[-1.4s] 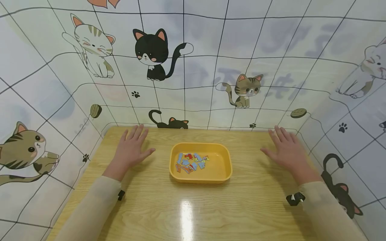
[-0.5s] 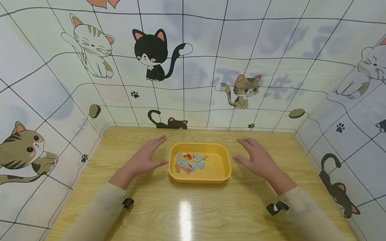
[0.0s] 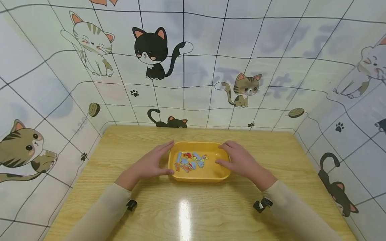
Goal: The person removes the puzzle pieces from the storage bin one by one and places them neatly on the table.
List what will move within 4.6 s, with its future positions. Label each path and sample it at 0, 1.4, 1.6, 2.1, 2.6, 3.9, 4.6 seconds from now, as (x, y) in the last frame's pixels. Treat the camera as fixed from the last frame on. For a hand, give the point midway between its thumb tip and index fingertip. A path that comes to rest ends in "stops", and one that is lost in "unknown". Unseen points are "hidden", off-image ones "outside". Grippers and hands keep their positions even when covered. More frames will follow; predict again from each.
light blue and yellow puzzle piece: (202, 161) (201, 161) (201, 161) (201, 162) (201, 162) (213, 153) (231, 151)
right hand: (220, 155) (204, 163) (203, 163) (203, 164) (203, 165) (215, 154) (234, 152)

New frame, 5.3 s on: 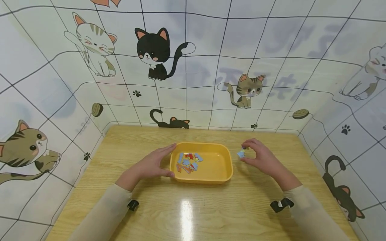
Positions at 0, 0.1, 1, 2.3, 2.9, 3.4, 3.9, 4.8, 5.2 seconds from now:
right hand: (243, 153) (244, 154) (243, 158) (242, 157) (230, 154) (217, 159) (203, 164) (195, 168) (195, 169)

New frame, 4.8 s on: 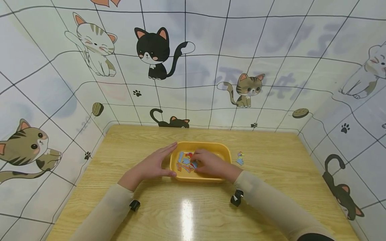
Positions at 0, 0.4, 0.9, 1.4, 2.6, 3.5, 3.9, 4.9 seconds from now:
blue, red and white puzzle piece: (194, 165) (194, 165) (195, 164) (202, 158) (231, 152) (248, 153) stops
right hand: (195, 167) (195, 168) (196, 168) (202, 160) (230, 153) (247, 153) stops

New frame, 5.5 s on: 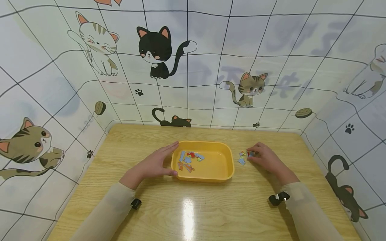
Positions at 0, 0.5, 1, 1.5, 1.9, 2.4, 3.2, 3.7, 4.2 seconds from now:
blue puzzle piece with yellow patch: (200, 157) (200, 157) (200, 157) (200, 157) (200, 157) (199, 157) (199, 159) (202, 160) (208, 155)
right hand: (250, 154) (241, 150) (223, 155) (208, 157) (203, 157) (200, 159) (200, 160) (203, 161) (210, 156)

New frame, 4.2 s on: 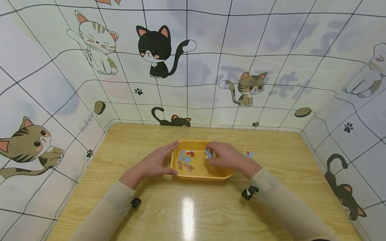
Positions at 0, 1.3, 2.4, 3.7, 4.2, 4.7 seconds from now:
blue puzzle piece with yellow patch: (208, 155) (240, 148) (261, 153) (258, 157) stops
right hand: (210, 156) (240, 148) (262, 153) (259, 158) stops

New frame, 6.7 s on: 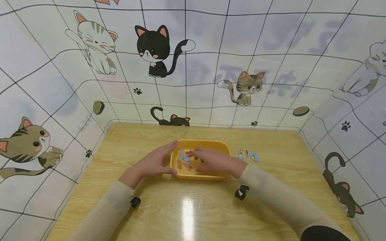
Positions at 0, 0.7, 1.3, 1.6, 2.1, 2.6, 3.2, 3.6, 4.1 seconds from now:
orange-brown puzzle piece: (188, 167) (188, 165) (188, 165) (188, 165) (190, 163) (194, 160) (204, 156) (211, 154) (220, 152)
right hand: (194, 164) (188, 167) (189, 168) (189, 168) (192, 168) (194, 162) (205, 157) (212, 156) (221, 154)

